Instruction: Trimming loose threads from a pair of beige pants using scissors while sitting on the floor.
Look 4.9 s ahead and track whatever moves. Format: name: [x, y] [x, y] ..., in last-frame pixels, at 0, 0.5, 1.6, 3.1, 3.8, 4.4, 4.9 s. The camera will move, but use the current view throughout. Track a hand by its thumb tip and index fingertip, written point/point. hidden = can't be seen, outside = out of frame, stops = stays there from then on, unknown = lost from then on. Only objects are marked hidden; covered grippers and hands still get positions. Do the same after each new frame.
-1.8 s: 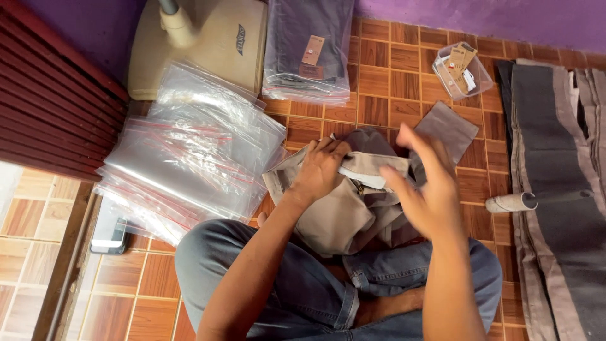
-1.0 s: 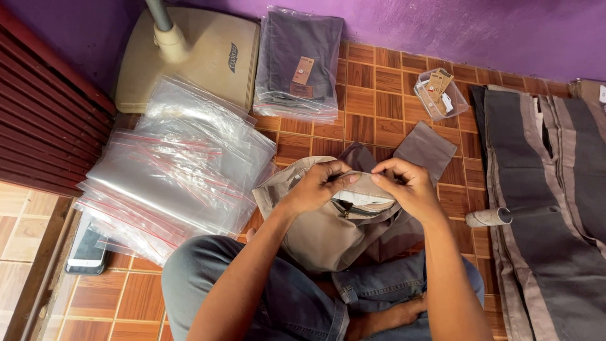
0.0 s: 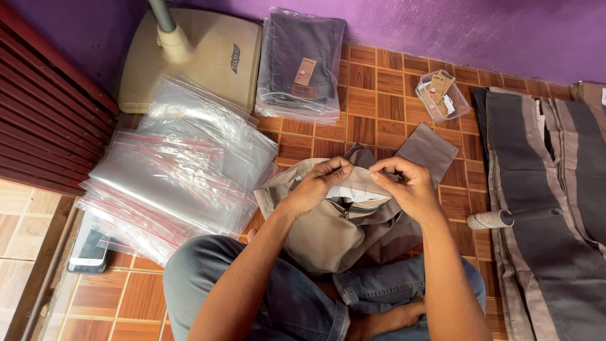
beige pants: [347, 210] [347, 201] [359, 220] [378, 204] [377, 211] [371, 211] [383, 217]
left hand: [349, 168]/[354, 177] [363, 182]/[368, 176] [298, 199]/[293, 192] [323, 175]/[309, 148] [358, 226]/[351, 225] [326, 172]/[319, 151] [364, 206]/[354, 197]
right hand: [371, 178]/[372, 172] [386, 181]/[385, 174] [439, 189]/[432, 186] [433, 185]/[423, 186] [420, 185]/[407, 185] [403, 222]/[396, 208] [402, 208]/[397, 205]

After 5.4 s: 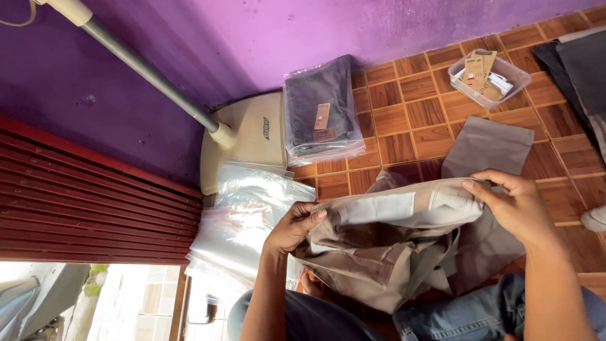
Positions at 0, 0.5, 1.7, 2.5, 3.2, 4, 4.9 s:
left hand: [324, 214]/[323, 221] [330, 236]/[330, 214] [327, 230]/[328, 223] [329, 222]/[338, 207] [348, 219]/[342, 203] [360, 226]/[358, 207] [359, 227]/[360, 208]
right hand: [469, 186]/[470, 178] [465, 185]/[469, 199] [432, 211]/[431, 199] [440, 199]/[440, 192] [368, 223]/[371, 201] [380, 216]/[380, 215] [386, 232]/[380, 207]

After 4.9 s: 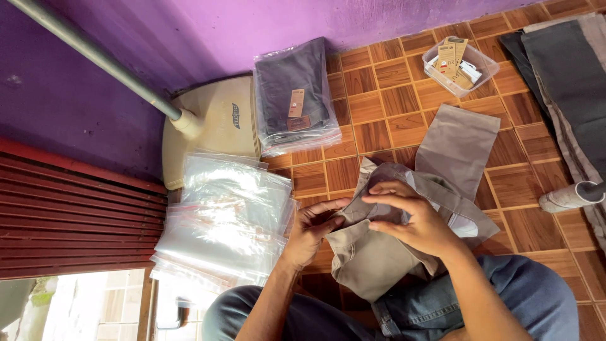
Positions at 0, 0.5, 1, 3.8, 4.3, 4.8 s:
beige pants: [393, 232] [392, 234] [405, 226] [369, 242] [364, 237] [359, 239]
black-handled scissors: hidden hidden hidden hidden [410, 198] [367, 224]
left hand: [344, 220]/[345, 201] [334, 217]/[336, 193] [350, 217]/[355, 200] [318, 206]/[318, 203] [313, 200]/[316, 200] [315, 207]/[318, 206]
right hand: [371, 225]/[366, 200] [370, 204]/[366, 202] [354, 210]/[349, 209] unknown

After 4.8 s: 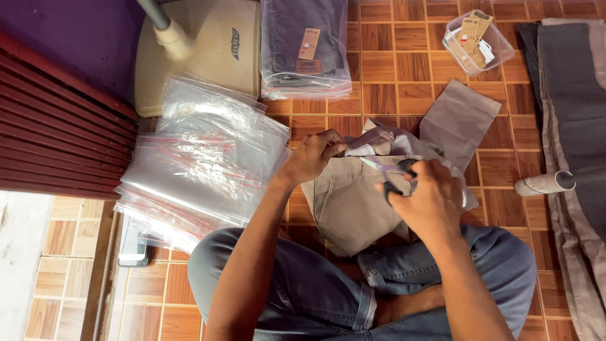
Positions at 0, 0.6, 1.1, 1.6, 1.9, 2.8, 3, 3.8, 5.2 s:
beige pants: [381, 185] [396, 192] [394, 190] [386, 192] [387, 191] [385, 185] [388, 185] [377, 182] [380, 192]
black-handled scissors: [390, 172] [373, 162] [367, 159] [382, 140] [358, 136] [350, 163] [349, 161] [379, 135] hidden
left hand: [341, 149]/[343, 149] [346, 150]/[346, 148] [344, 152]/[345, 151] [344, 143]/[346, 144] [332, 137]/[335, 140] [345, 134]/[345, 138] [351, 136]/[351, 139] [248, 156]/[240, 136] [309, 190]/[342, 154]
right hand: [390, 187]/[410, 175] [373, 172]/[399, 160] [379, 170]/[390, 158] [355, 153]/[385, 138] [340, 159]/[344, 133] [350, 175]/[364, 167] [349, 175]/[362, 167] [373, 147]/[393, 132] unknown

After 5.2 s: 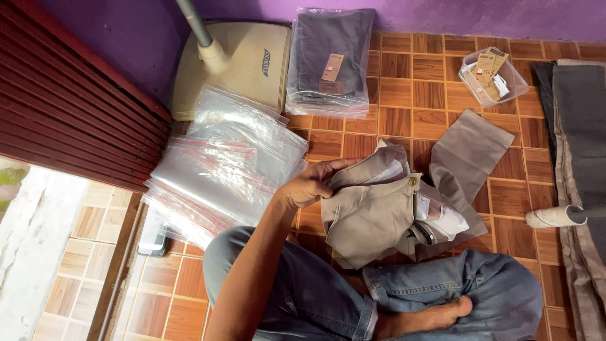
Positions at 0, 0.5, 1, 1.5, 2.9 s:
left hand: [325, 196]/[359, 165] [334, 200]/[347, 146] [347, 214]/[356, 142] [355, 202]/[353, 141] [345, 181]/[350, 155]

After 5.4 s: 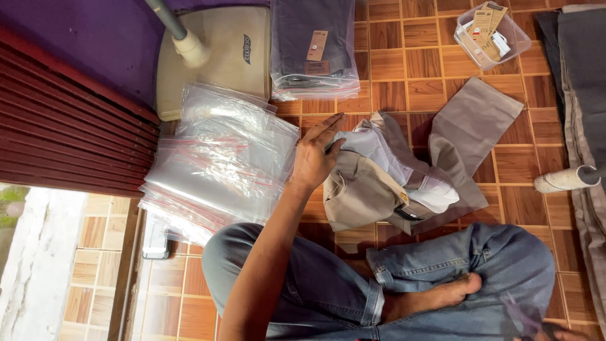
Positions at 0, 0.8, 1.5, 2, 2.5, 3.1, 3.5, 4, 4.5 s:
beige pants: [388, 177] [383, 176] [386, 179] [387, 185] [380, 183] [379, 185] [376, 189] stops
black-handled scissors: [526, 320] [366, 156] [384, 151] [403, 141] [419, 147] [445, 149] [400, 138] [409, 129] [411, 124]
left hand: [344, 139]/[349, 118] [349, 147]/[357, 124] [353, 151]/[360, 118] [365, 179]/[352, 129] [238, 137]/[228, 140] [338, 194]/[350, 158] [335, 191]/[352, 166] [335, 148]/[345, 155] [351, 174]/[351, 159]
right hand: [544, 321]/[567, 309] [358, 173]/[386, 158] [368, 158]/[396, 146] [372, 157]/[401, 138] [382, 156]/[410, 144] [395, 149]/[439, 138] [368, 160]/[392, 123] [374, 155]/[400, 123] [374, 149]/[401, 122]

